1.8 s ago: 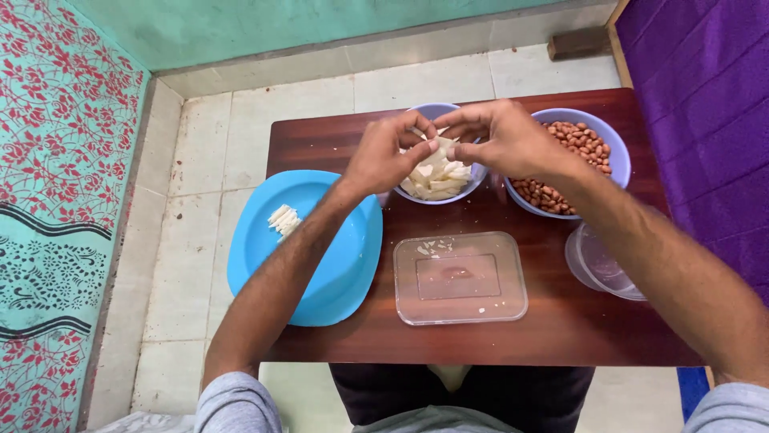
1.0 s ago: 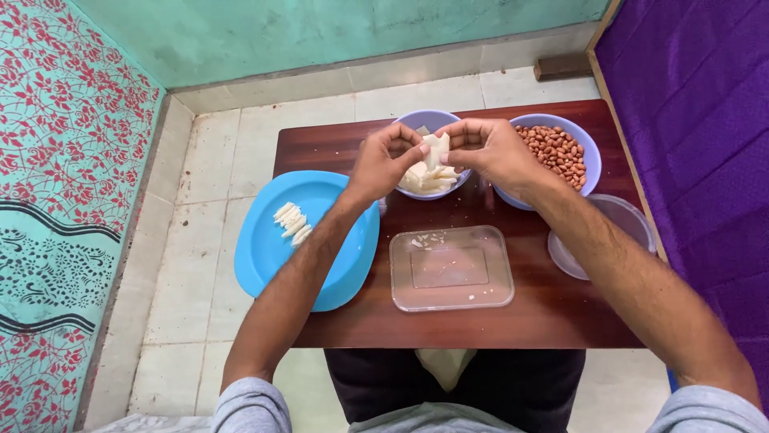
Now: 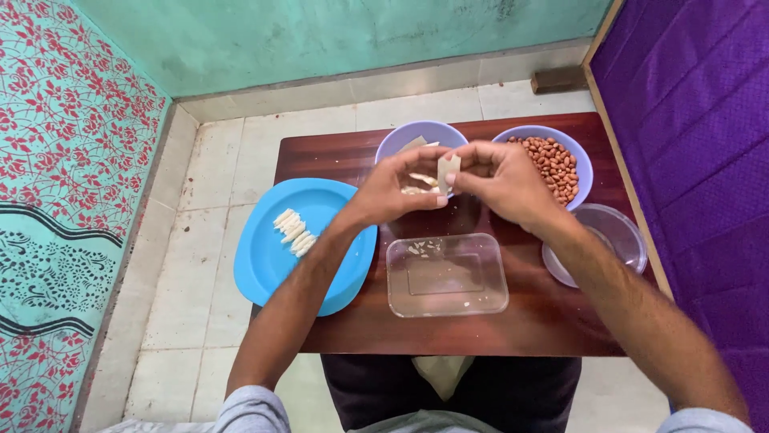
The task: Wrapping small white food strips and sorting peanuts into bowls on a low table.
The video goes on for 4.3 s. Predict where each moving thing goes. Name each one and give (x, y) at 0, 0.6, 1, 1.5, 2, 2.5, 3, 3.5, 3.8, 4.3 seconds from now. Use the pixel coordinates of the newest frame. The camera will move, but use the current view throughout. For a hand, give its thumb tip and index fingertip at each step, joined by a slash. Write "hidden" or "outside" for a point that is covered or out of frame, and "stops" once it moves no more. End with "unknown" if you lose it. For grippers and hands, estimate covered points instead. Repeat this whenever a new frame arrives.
thin white food strip: (447, 172) (441, 233) (438, 240) (440, 244) (434, 245) (438, 254) (441, 247) (443, 249) (441, 242) (444, 240)
left hand: (448, 205)/(451, 152) (434, 235)/(433, 222) (445, 248)/(440, 237) (441, 244)/(435, 241) (443, 246)/(439, 237) (448, 247)/(445, 242) (444, 247)/(441, 240) (440, 249)/(437, 235) stops
right hand: (445, 179)/(442, 158) (447, 235)/(442, 225) (446, 247)/(445, 242) (453, 246)/(445, 243) (449, 249)/(445, 245) (445, 251)/(448, 250) (451, 244)/(447, 236) (448, 248)/(444, 238) (449, 239)/(446, 231) (463, 228)/(454, 217)

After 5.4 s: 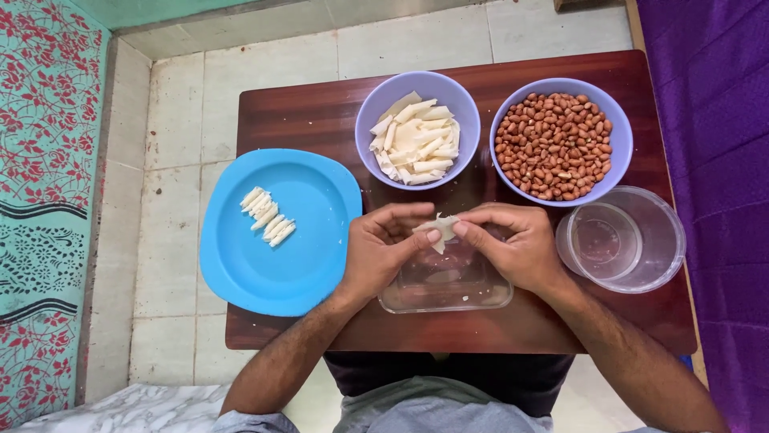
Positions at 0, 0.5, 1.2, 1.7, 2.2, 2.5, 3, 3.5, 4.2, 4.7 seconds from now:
left hand: (444, 238)/(433, 205) (436, 228)/(435, 218) (435, 229)/(433, 240) (437, 227)/(433, 235) (446, 239)/(439, 222) (445, 241)/(448, 218) (443, 230)/(446, 204) (425, 215)/(433, 209) (421, 210)/(429, 204) (419, 212)/(427, 204)
right hand: (459, 223)/(453, 221) (456, 224)/(449, 227) (458, 227)/(453, 235) (459, 225)/(452, 228) (451, 232)/(450, 221) (445, 239)/(447, 236) stops

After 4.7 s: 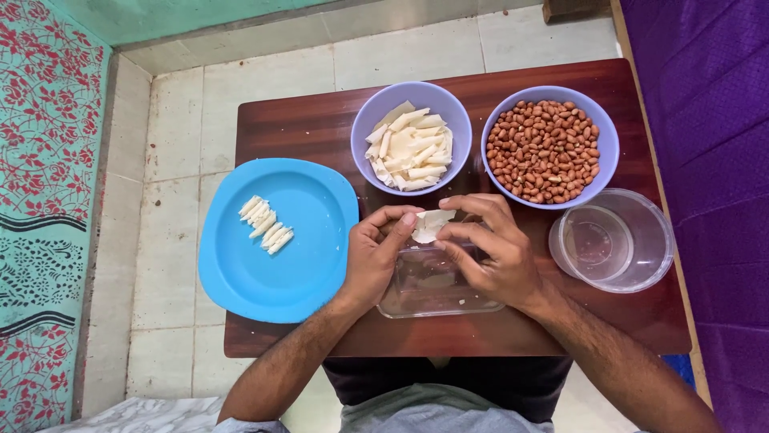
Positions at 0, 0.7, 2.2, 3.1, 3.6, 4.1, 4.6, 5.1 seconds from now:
thin white food strip: (431, 225) (436, 225) (433, 217) (437, 271) (438, 268) (446, 269) stops
left hand: (413, 215)/(421, 208) (423, 227)/(422, 207) (422, 225)/(418, 201) (428, 267)/(435, 268) (447, 276)/(438, 260) (455, 271)/(445, 258) (492, 165)/(494, 178) (508, 152)/(513, 151)
right hand: (438, 237)/(437, 235) (442, 234)/(439, 235) (441, 231)/(439, 222) (454, 276)/(459, 273) (525, 170)/(502, 155) (541, 152)/(547, 157) (570, 139)/(546, 131) (557, 163)/(578, 176)

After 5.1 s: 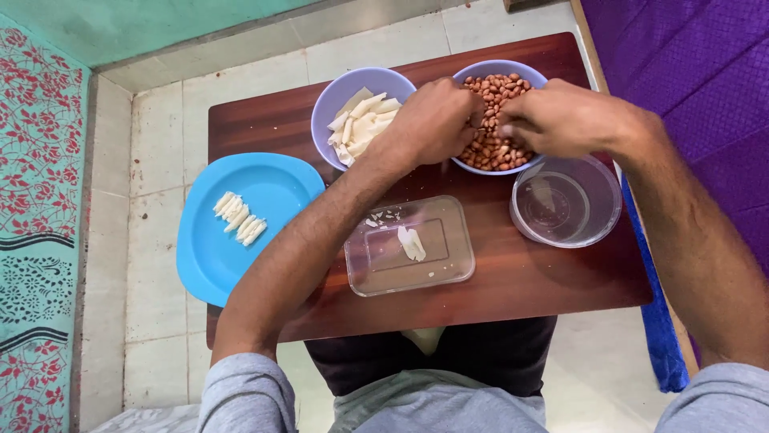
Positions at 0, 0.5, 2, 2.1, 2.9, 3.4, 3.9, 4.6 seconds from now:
pinch of reddish-brown peanuts: hidden hidden (496, 80) (501, 79) (489, 106) (402, 255) hidden hidden
left hand: (461, 127)/(466, 127) (472, 151)/(493, 87) (474, 108)/(506, 61) (478, 105)/(512, 57) (441, 165)/(448, 179) (402, 254)/(404, 241) (398, 250)/(400, 227) (398, 248)/(408, 237)
right hand: (505, 132)/(526, 143) (505, 100)/(501, 107) (505, 84)/(497, 86) (507, 89)/(502, 82) (497, 107)/(495, 96) (421, 262)/(407, 261) (413, 250)/(408, 252) (427, 235)/(413, 234)

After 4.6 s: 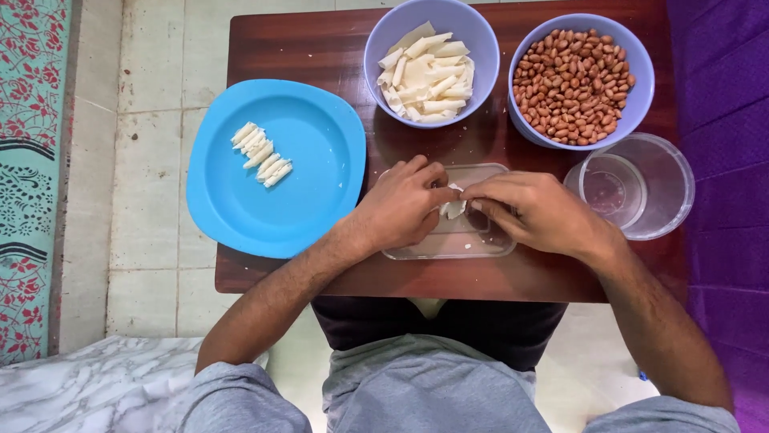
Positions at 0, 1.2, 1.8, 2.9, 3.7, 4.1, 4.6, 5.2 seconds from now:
thin white food strip: (453, 203) (450, 190) (450, 188) stops
left hand: (435, 214)/(447, 204) (442, 210)/(436, 211) (443, 212)/(439, 206) (440, 203)/(435, 203) stops
right hand: (478, 206)/(464, 202) (460, 209)/(455, 206) (458, 211)/(457, 206) (453, 204)/(460, 203) (461, 207)/(454, 195) (458, 202)/(459, 197) (452, 193)/(463, 198) (454, 196)/(455, 192)

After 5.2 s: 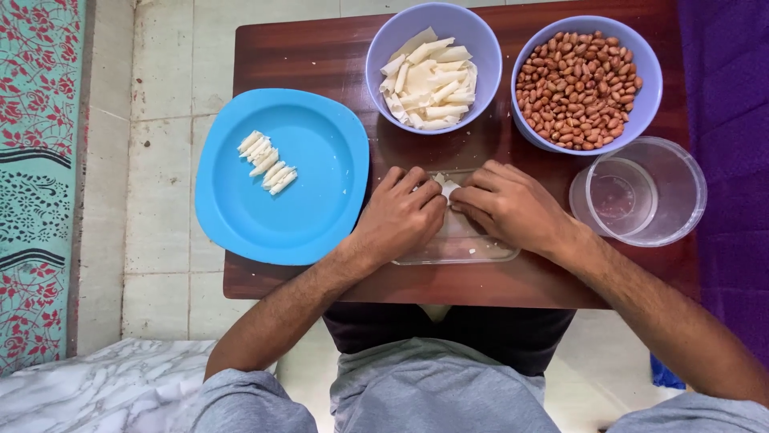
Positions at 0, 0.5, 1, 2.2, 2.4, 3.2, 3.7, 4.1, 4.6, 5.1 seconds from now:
thin white food strip: (449, 190) (445, 201) (447, 200) (447, 204) (451, 209) (448, 209) (449, 211) (450, 211) (453, 208) (455, 201)
left hand: (447, 207)/(440, 204) (442, 215)/(436, 201) (435, 207)/(440, 194) (445, 214)/(449, 192) (454, 219)/(454, 197) (452, 219)/(443, 204) stops
right hand: (457, 202)/(458, 198) (464, 210)/(463, 201) (461, 217)/(460, 209) (463, 190)/(455, 185) (465, 189)/(458, 184) (459, 197)/(454, 190) (467, 212)/(457, 206) (463, 217)/(455, 210) (459, 210)/(458, 208) (463, 208)/(464, 202)

